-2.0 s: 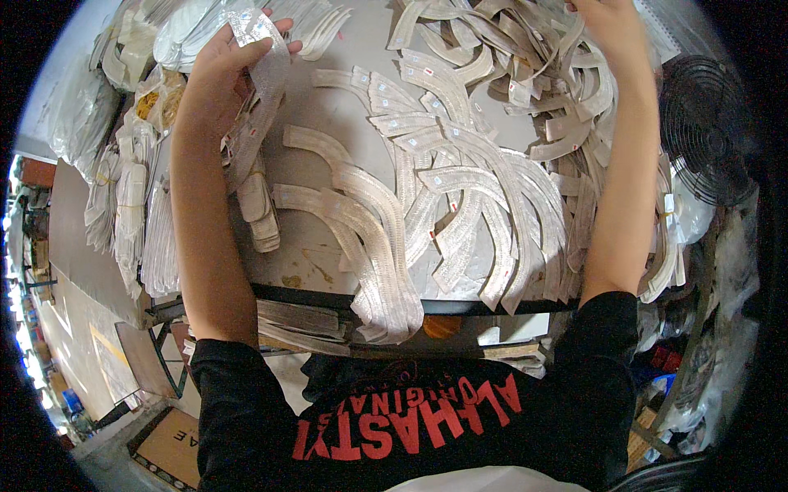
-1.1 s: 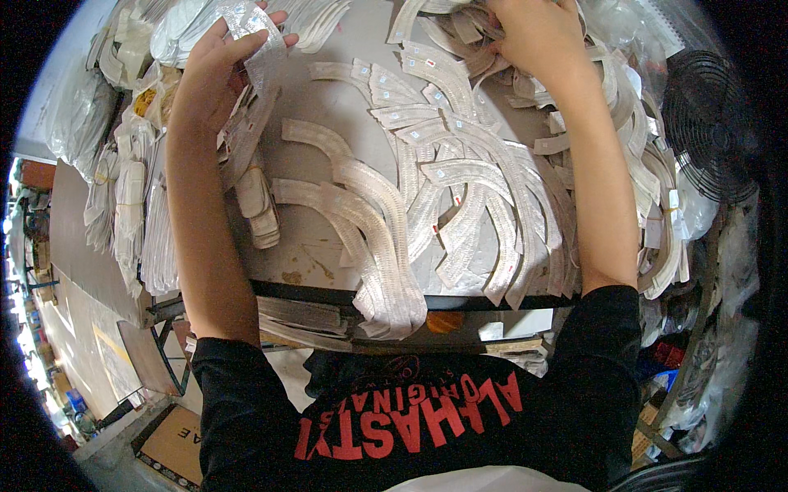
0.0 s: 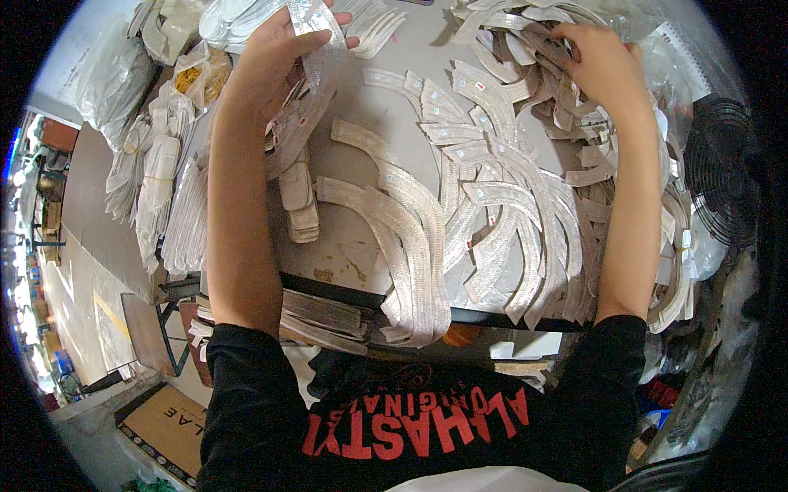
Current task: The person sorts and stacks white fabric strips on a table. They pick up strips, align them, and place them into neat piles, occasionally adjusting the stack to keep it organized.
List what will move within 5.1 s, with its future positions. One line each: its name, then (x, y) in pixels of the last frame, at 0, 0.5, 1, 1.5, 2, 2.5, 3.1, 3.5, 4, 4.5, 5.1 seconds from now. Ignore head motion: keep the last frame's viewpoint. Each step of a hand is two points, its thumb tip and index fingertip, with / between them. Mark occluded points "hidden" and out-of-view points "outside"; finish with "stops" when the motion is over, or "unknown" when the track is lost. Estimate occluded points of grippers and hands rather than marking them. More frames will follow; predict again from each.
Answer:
small bunch of shiny white strips: (320, 68) (313, 68) (312, 71) (322, 92) (319, 95) (321, 94) (332, 80) (340, 64) (344, 67) (335, 91) (327, 82)
small bunch of curved white strips: hidden hidden hidden hidden (539, 48) outside hidden (540, 168) (487, 86) (534, 91) (394, 219)
left hand: (320, 31)/(322, 9) (321, 32)/(322, 8) (321, 34)/(327, 13) (326, 30)/(337, 12) (328, 30)/(339, 13) (328, 29)/(343, 10) (330, 26)/(338, 4) (342, 27)/(342, 6) (344, 27)/outside (337, 21)/outside (320, 20)/outside
right hand: (571, 61)/(557, 37) (580, 65)/(562, 44) (551, 60)/(550, 48) (560, 56)/(556, 43) (558, 56)/(557, 44) (660, 15)/outside unknown

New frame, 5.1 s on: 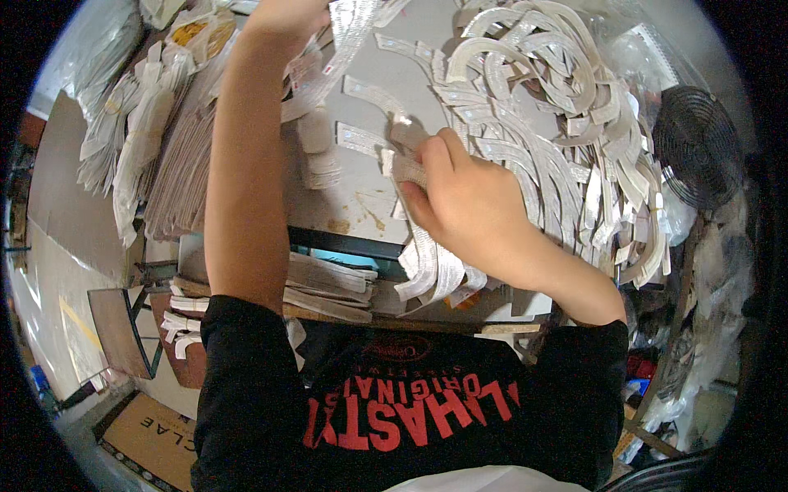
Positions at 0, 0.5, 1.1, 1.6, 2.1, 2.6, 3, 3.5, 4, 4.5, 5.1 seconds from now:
small bunch of shiny white strips: (342, 43) (317, 38) (385, 28) hidden hidden hidden hidden hidden hidden hidden hidden
small bunch of curved white strips: (409, 172) (585, 272) (563, 253) (537, 273) (504, 275) (459, 302) (425, 282) (349, 237) (284, 166) stops
left hand: outside outside (413, 41)/outside (527, 227)/(530, 210) (493, 274)/(494, 243) (431, 300)/(438, 273) (354, 264)/(351, 249) (218, 153)/(222, 125) (223, 174)/(242, 136) (232, 173)/(239, 138) (234, 177)/(234, 134)
right hand: (413, 188)/(430, 161) (600, 230)/(590, 205) (581, 218)/(579, 198) (546, 245)/(559, 228) (522, 260)/(534, 276) (446, 334)/(443, 317) (461, 316)/(449, 306) (381, 233)/(368, 209) (321, 162)/(272, 113) (316, 166)/(284, 128) (316, 167)/(285, 134)

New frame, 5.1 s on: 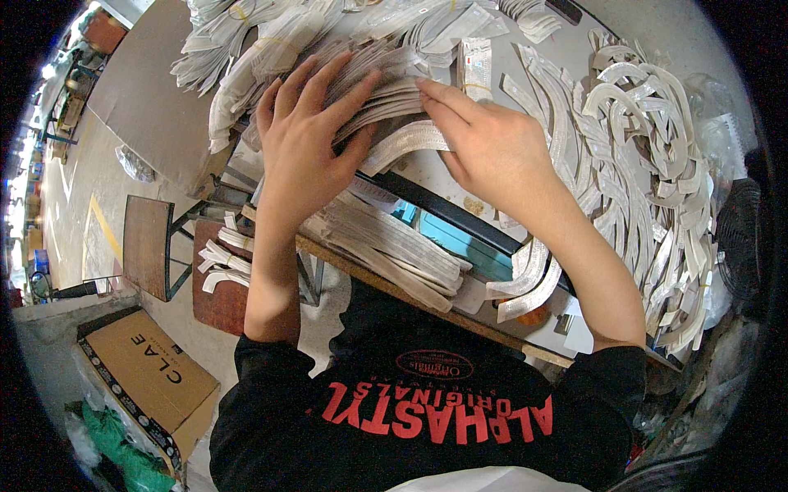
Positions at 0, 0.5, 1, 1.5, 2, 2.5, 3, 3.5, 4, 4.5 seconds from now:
small bunch of curved white strips: (416, 137) (417, 139) (411, 133) (408, 135) (403, 138) (396, 141) (406, 93) (391, 79) stops
bunch of long curved white strips: hidden hidden hidden hidden hidden (438, 10) (438, 10) (440, 12) outside (468, 4)
left hand: (366, 123)/(384, 81) (365, 123)/(388, 89) (360, 126)/(391, 97) (359, 126)/(391, 98) (358, 127)/(390, 96) (355, 131)/(386, 99) stops
right hand: (450, 145)/(433, 103) (451, 139)/(436, 105) (448, 138)/(416, 85) (449, 140)/(419, 91) (424, 121)/(408, 79) (440, 136)/(420, 102) (468, 93)/(443, 56) (484, 29)/(458, 14) (509, 7)/outside (496, 7)/(494, 1)

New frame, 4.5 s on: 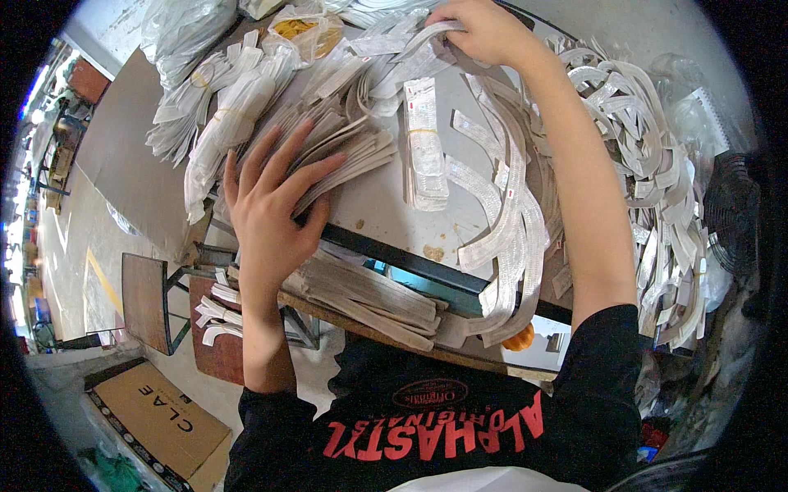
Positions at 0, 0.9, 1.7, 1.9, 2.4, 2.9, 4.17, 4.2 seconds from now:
bunch of long curved white strips: (419, 39) (420, 31) (356, 174) (369, 184) (369, 183) (363, 182) stops
right hand: (447, 37)/(445, 30) (452, 32)/(450, 31) (409, 151)/(351, 126) (406, 164)/(361, 142) (411, 165)/(359, 145) (404, 167)/(364, 142) (396, 167)/(340, 119) (392, 163)/(333, 113)

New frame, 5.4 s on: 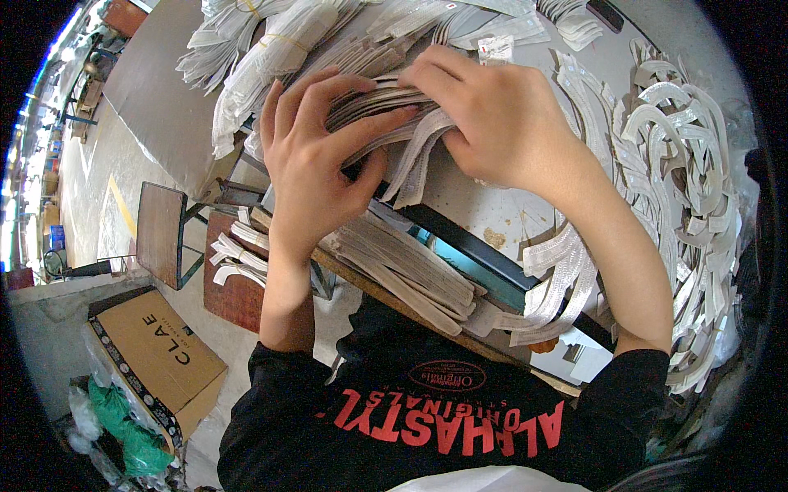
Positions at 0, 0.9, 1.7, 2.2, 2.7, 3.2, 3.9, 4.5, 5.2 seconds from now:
bunch of long curved white strips: (422, 138) (423, 136) (396, 80) (386, 55) outside (612, 195) (566, 183) (516, 165) (377, 163)
loose pile of long curved white strips: (566, 256) (566, 256) (566, 256) (566, 256) (566, 256) (566, 256) (566, 256) (566, 256) (596, 209)
left hand: (372, 147)/(408, 115) (372, 147)/(409, 112) (374, 149)/(403, 120) (380, 141)/(408, 111) (369, 117)/(382, 74) (365, 95)/(351, 51) (544, 213)/(561, 188) (515, 217)/(538, 171) (369, 156)/(400, 133)
right hand: (451, 122)/(422, 81) (459, 123)/(420, 76) (423, 70)/(410, 55) (396, 57)/(377, 40) outside (670, 161)/(655, 140) (599, 234)/(610, 177) (525, 239)/(566, 165) (567, 242)/(578, 226)

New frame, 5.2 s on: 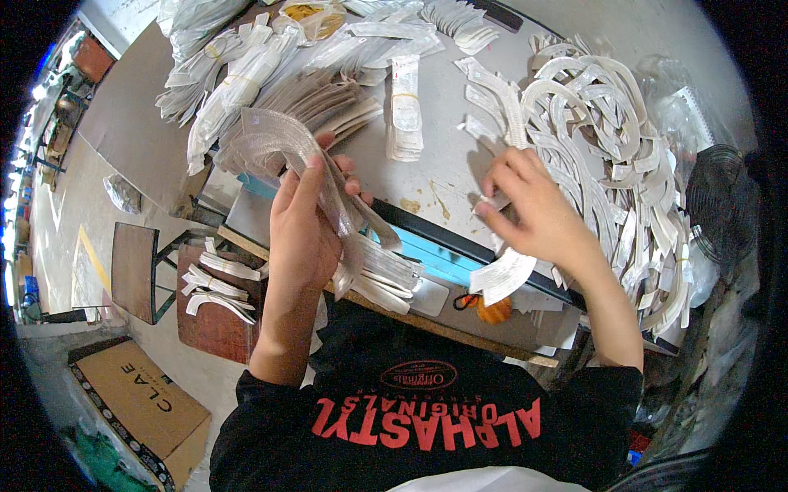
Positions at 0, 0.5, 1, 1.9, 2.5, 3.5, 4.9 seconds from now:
bunch of long curved white strips: (314, 166) (317, 168) (357, 165) (417, 146) (406, 157) stops
rubber-banded bundle of white strips: (404, 107) (410, 89) (471, 113) (546, 153) stops
fanned stack of short white strips: (459, 23) (459, 23) (459, 23) (459, 23) (459, 23) (462, 27) outside
loose pile of long curved white strips: (505, 172) (523, 162) (510, 174) stops
left hand: (305, 156)/(328, 139) (310, 160)/(337, 140) (353, 149)/(397, 137) (412, 126)/(430, 130) (426, 84)/(402, 45) (462, 20)/(448, 6) outside
right hand: (485, 206)/(491, 190) (407, 141)/(402, 103) (513, 188)/(517, 148) (426, 178)/(429, 180) (517, 42)/(516, 41) (482, 54)/(463, 36) outside

